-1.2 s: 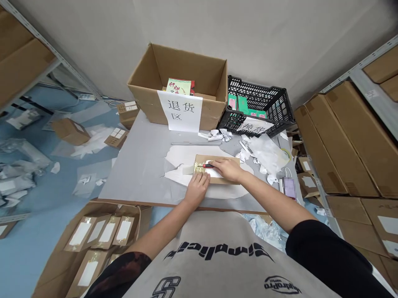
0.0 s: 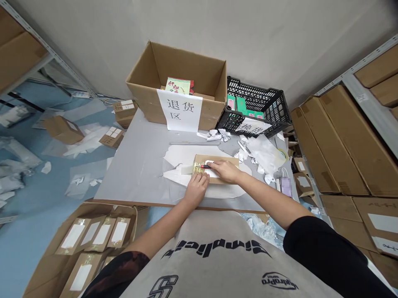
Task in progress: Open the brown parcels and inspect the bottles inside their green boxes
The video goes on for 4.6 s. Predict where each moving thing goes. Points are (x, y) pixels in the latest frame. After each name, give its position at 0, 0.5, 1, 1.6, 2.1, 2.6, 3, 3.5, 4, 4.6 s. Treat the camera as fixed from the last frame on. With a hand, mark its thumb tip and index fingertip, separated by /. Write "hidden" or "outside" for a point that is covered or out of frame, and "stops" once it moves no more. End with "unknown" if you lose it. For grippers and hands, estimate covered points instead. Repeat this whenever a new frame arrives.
red and black utility knife: (210, 166) (210, 168) (216, 169) (243, 171) (250, 174) (251, 175) (252, 174) (253, 172) (267, 164) (238, 185)
left hand: (207, 183)/(211, 177) (207, 182)/(211, 177) (206, 183)/(211, 177) (207, 184)/(210, 177) (217, 183)/(221, 170) (218, 183)/(223, 171) (217, 181)/(226, 172) (216, 182)/(226, 174) (218, 180)/(227, 174) (215, 173)/(204, 157)
right hand: (213, 170)/(207, 165) (216, 173)/(209, 165) (223, 172)/(217, 168) (250, 173)/(242, 169) (252, 175)/(247, 171) (253, 177)/(247, 173) (254, 175)/(247, 170) (255, 173)/(249, 173) (266, 168)/(260, 163) (235, 184)/(236, 183)

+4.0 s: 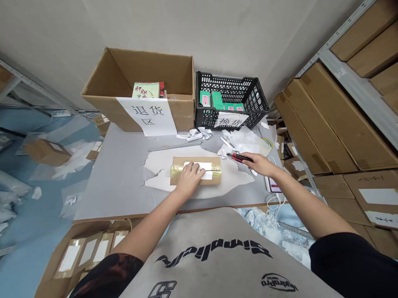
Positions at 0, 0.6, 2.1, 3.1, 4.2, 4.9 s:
small brown cardboard parcel: (196, 171) (191, 168) (202, 174) (205, 173) (204, 173) (199, 161)
red and black utility knife: (241, 157) (213, 184) (236, 171) (242, 178) stops
left hand: (196, 181)/(204, 174) (192, 175)/(179, 160) (204, 192)/(208, 163) (208, 190)/(214, 164) (196, 165)/(198, 159) (187, 158)/(189, 147)
right hand: (242, 161)/(237, 157) (211, 183)/(215, 181) (242, 175)/(236, 170) (241, 180)/(241, 177) (221, 180)/(225, 166) (226, 163)/(222, 161)

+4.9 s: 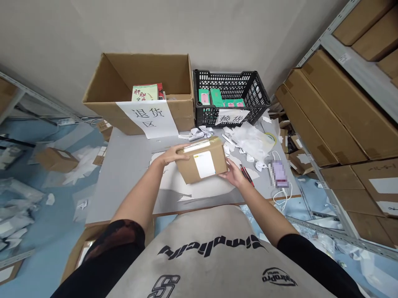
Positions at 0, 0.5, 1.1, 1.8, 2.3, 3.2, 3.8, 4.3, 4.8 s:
small brown cardboard parcel: (201, 161) (200, 159) (200, 162) (200, 165) (204, 162) (207, 169) (206, 165) (206, 172) (206, 170)
left hand: (190, 158)/(191, 147) (180, 161)/(186, 162) (178, 163)/(184, 164) (177, 166)/(184, 167) (183, 165)/(187, 157) (195, 171)/(195, 160) (193, 150)/(192, 152) (197, 177)/(199, 156) (190, 176)/(190, 159)
right hand: (229, 160)/(225, 159) (218, 164)/(224, 153) (221, 165)/(227, 153) (223, 159)/(229, 146) (236, 150)/(226, 148) (222, 172)/(227, 161) (226, 182)/(224, 182) (220, 189)/(213, 172) (229, 180)/(227, 168)

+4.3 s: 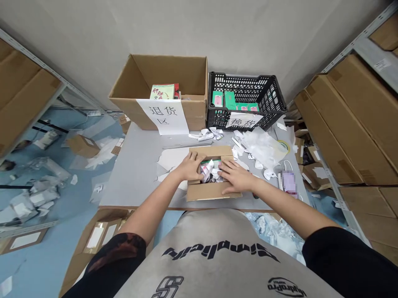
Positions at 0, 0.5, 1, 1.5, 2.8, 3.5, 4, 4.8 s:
small brown cardboard parcel: (211, 174) (211, 171) (211, 172) (211, 174) (211, 172) (204, 156) stops
green bottle box with pink picture: (215, 165) (215, 165) (215, 165) (205, 170) (201, 173) (214, 171) (205, 175) (206, 180)
left hand: (202, 177)/(206, 156) (196, 175)/(197, 158) (200, 191)/(199, 160) (200, 191)/(202, 167) (208, 193)/(208, 188) (203, 168)/(205, 159) (207, 180)/(212, 168) (216, 185)/(209, 167)
right hand: (224, 192)/(218, 174) (234, 184)/(233, 172) (228, 186)/(231, 166) (217, 173)/(215, 168) (216, 178)/(211, 169) (219, 177)/(218, 165) (217, 180)/(207, 175) (219, 161)/(213, 156)

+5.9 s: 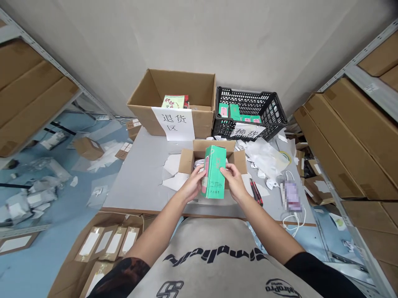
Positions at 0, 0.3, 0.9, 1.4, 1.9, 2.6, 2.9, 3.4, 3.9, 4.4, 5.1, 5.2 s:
green bottle box with pink picture: (215, 172) (214, 176) (208, 174) (214, 176) (216, 181) (216, 189) (219, 192) (215, 193) (210, 190) (204, 189) (196, 195) (191, 193)
cream bottle with metallic cap: hidden hidden hidden hidden hidden (228, 186) (232, 190) (228, 188) (225, 182) (218, 179) (229, 166) (239, 154)
left hand: (207, 170)/(210, 165) (215, 179)/(207, 166) (204, 173)/(205, 165) (218, 188)/(210, 167) (218, 197)/(215, 177) (217, 203)/(217, 184) (214, 203)/(216, 188) (211, 206)/(212, 188) (205, 204)/(205, 185) (199, 204)/(205, 180) (193, 211)/(202, 179) (191, 209)/(196, 178)
right hand: (222, 170)/(223, 168) (216, 177)/(218, 169) (216, 173)/(217, 166) (213, 179)/(220, 167) (224, 186)/(228, 161) (226, 192)/(229, 183) (228, 199)/(231, 187) (227, 198)/(228, 184) (226, 191)/(223, 180) (220, 188)/(229, 177) (247, 153)/(258, 146) (262, 138)/(268, 136)

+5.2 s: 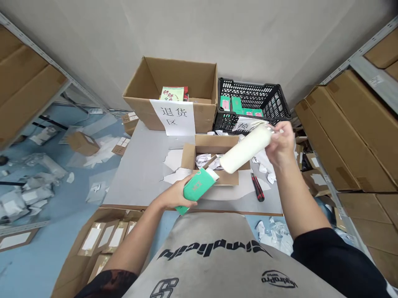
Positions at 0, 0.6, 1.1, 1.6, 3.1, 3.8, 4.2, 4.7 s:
green bottle box with pink picture: (196, 190) (160, 178) stops
cream bottle with metallic cap: (246, 149) (214, 171) (208, 174) (211, 173) (216, 180) (220, 178) (227, 180) (222, 180)
left hand: (196, 205)/(201, 174) (160, 176)/(147, 167) (208, 172)/(212, 166) (208, 175)/(210, 167) (212, 180)/(210, 170) (217, 181)/(217, 174) stops
right hand: (274, 133)/(278, 131) (221, 149)/(225, 147) (217, 158)/(220, 158) (219, 170)/(221, 170) (221, 185)/(222, 180) (225, 186)/(226, 175) (223, 190)/(227, 174) (222, 188)/(224, 176)

